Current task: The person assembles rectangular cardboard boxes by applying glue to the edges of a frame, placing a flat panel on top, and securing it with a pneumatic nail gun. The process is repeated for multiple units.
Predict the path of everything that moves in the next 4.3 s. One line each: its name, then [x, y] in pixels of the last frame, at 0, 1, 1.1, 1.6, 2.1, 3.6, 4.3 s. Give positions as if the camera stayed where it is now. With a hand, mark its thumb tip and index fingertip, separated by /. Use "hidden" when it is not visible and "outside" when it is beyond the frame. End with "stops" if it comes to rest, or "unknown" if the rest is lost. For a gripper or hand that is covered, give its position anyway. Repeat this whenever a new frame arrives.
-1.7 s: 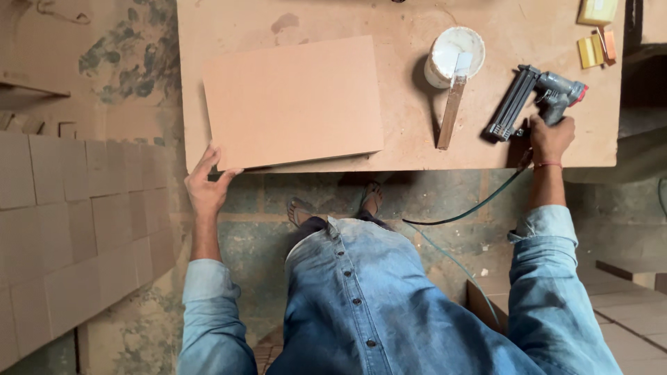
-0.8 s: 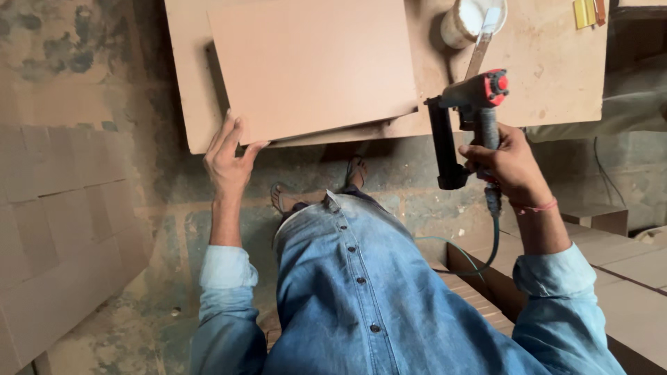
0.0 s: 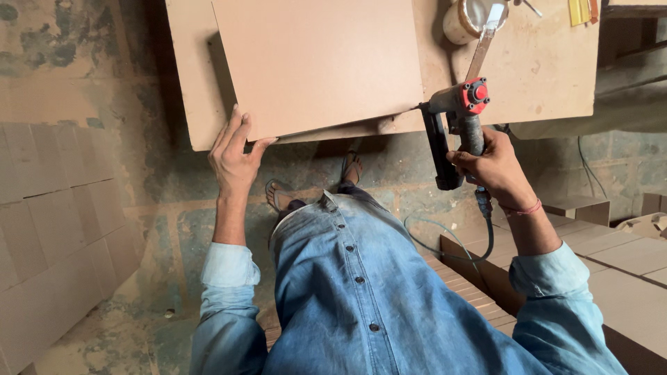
grey and red pneumatic nail gun: [461, 121] [398, 133] [397, 134] [350, 141] [333, 144] [447, 104] [424, 141]
closed cardboard box: [319, 57] [313, 59] [314, 59] [312, 60] [307, 60] [312, 64] [291, 50]
left hand: [272, 138]/[247, 116] [267, 139]/[244, 116] [266, 139]/[242, 116] [266, 138]/[245, 113] [261, 134]/[244, 112] [258, 133]/[229, 103] outside
right hand: [450, 155]/[458, 151] [398, 167]/[402, 156] [396, 167]/[401, 157] [353, 178]/[355, 162] [334, 182]/[338, 169] [428, 132]/[436, 130] [420, 169]/[423, 158]

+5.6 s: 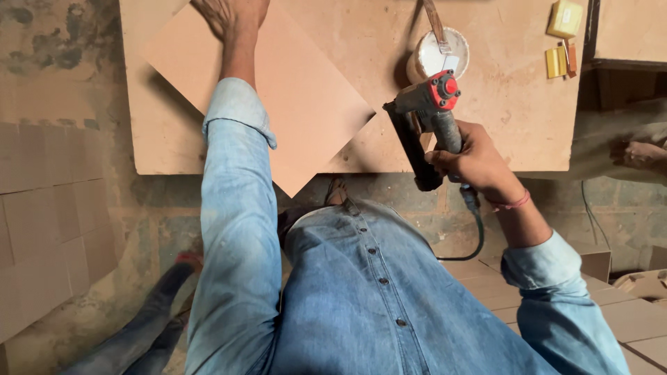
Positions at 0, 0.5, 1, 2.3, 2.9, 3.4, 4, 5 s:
grey and red pneumatic nail gun: [428, 118] [412, 118] [417, 124] [393, 139] [364, 164] [366, 165] [339, 186] [398, 186]
closed cardboard box: hidden hidden [277, 85] [274, 90] [273, 102] [276, 103] [277, 104] [187, 70]
right hand: [431, 157]/[429, 145] [424, 156]/[427, 149] [429, 164]/[420, 146] [409, 172]/[404, 156] [383, 196]/[374, 173] [382, 197]/[376, 176] [361, 217]/[354, 200] [395, 215]/[395, 206]

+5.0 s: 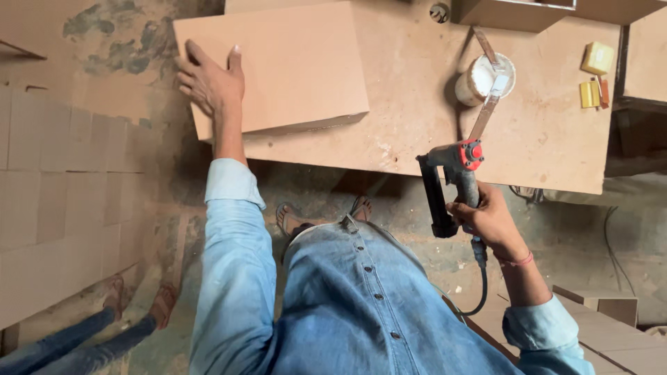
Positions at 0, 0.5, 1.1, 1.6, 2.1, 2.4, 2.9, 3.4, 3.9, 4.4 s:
grey and red pneumatic nail gun: [454, 179] [484, 133] [463, 95] [448, 123] [430, 151] [429, 150] [421, 168] [434, 168] [469, 144] [451, 142]
closed cardboard box: [273, 71] [320, 100] [324, 92] [327, 95] [329, 99] [331, 99] [337, 100] stops
left hand: [235, 53]/[192, 41] [385, 129]/[368, 90] [403, 134]/[406, 107] [388, 169]/[382, 143] [382, 177]/[373, 157] [380, 176]/[374, 156] [367, 189]/[374, 156] [297, 137]/[269, 87] [346, 156]/[323, 129] [381, 138]/[385, 129]
right hand: [450, 205]/[450, 197] [488, 165]/[482, 148] [480, 125]/[478, 119] [469, 150]/[468, 142] [453, 177]/[444, 164] [450, 177]/[442, 164] [440, 192]/[429, 179] [446, 199]/[435, 181] [461, 174]/[462, 158] [450, 170]/[449, 155]

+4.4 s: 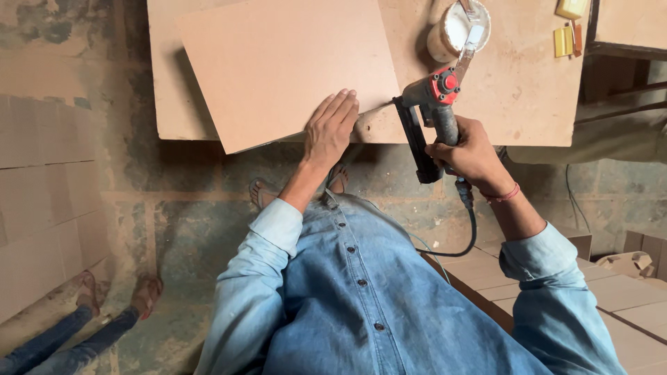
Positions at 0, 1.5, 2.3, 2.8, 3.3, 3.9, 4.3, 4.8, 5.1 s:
grey and red pneumatic nail gun: [430, 115] [358, 133] [298, 152] [328, 153] [469, 157] [512, 88] [494, 92] stops
closed cardboard box: [290, 65] [281, 58] [260, 60] [261, 65] [284, 61] [312, 49] [319, 47] [299, 55] [298, 55]
left hand: [350, 114]/[353, 102] [273, 142]/[246, 112] [226, 159]/[227, 128] [223, 164]/[229, 130] [273, 141]/[256, 116] [358, 97]/[351, 66] [353, 98]/[346, 67] [353, 98]/[347, 67] [249, 94]/[209, 63]
right hand: [430, 148]/[428, 130] [356, 172]/[356, 157] [292, 194]/[289, 180] [314, 195]/[320, 185] [464, 168]/[460, 158] [520, 98]/[529, 88] [388, 61]/[382, 44] [386, 72]/[383, 71] [385, 64]/[385, 69]

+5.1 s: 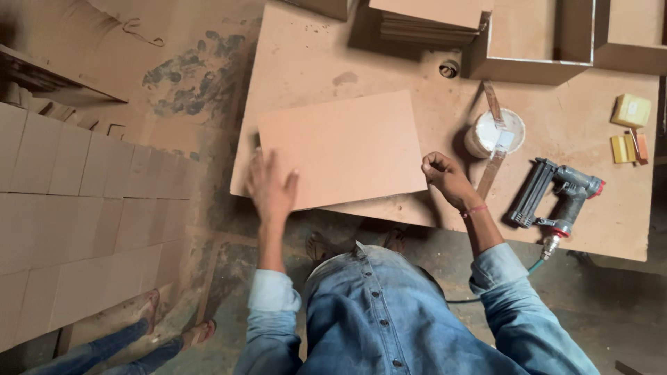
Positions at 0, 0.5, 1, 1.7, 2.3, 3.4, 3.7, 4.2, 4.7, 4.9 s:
closed cardboard box: [342, 150] [318, 163] [287, 186] outside outside outside outside outside outside outside
closed cardboard box: [321, 6] [321, 6] [321, 6] [321, 6] [321, 6] outside outside hidden hidden hidden
left hand: [301, 174]/[276, 150] [262, 184]/[255, 177] [225, 209]/[229, 194] [229, 64]/[237, 64] outside outside outside [265, 44]/[250, 33] [258, 62]/[239, 64] [256, 54]/[238, 44]
right hand: [420, 161]/[420, 165] [396, 171]/[397, 176] [369, 199]/[373, 209] [329, 144]/[334, 137] [324, 30]/[350, 1] outside outside [327, 51]/[335, 26] [328, 57]/[336, 25] [385, 49]/[390, 16]

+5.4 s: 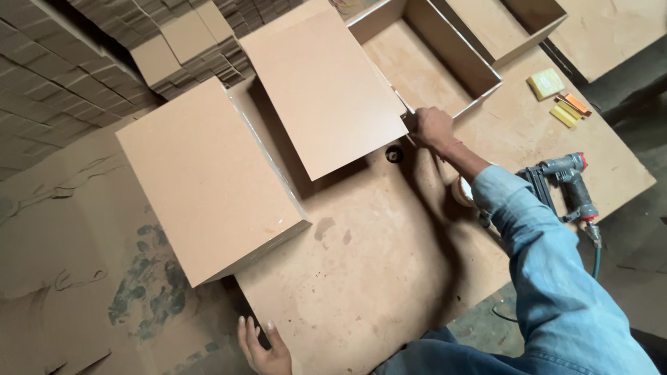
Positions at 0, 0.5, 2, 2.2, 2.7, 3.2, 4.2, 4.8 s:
open rectangular box frame with glued edges: [427, 63] [501, 73] [445, 344] stops
flat cardboard panel: [325, 94] [325, 94] [349, 133] [360, 142] [397, 263] [376, 260] [377, 268] [376, 271]
left hand: [268, 322]/[249, 319] [295, 364]/[282, 358] outside outside outside [390, 365]/[355, 367] [373, 373]/[352, 371] [368, 374]/[349, 371]
right hand: [407, 130]/[414, 120] [493, 149]/[498, 148] [389, 166]/[379, 146] [440, 167]/[431, 166] [490, 264]/[491, 254] [454, 254]/[453, 231] [492, 283]/[488, 273] [500, 285]/[489, 279]

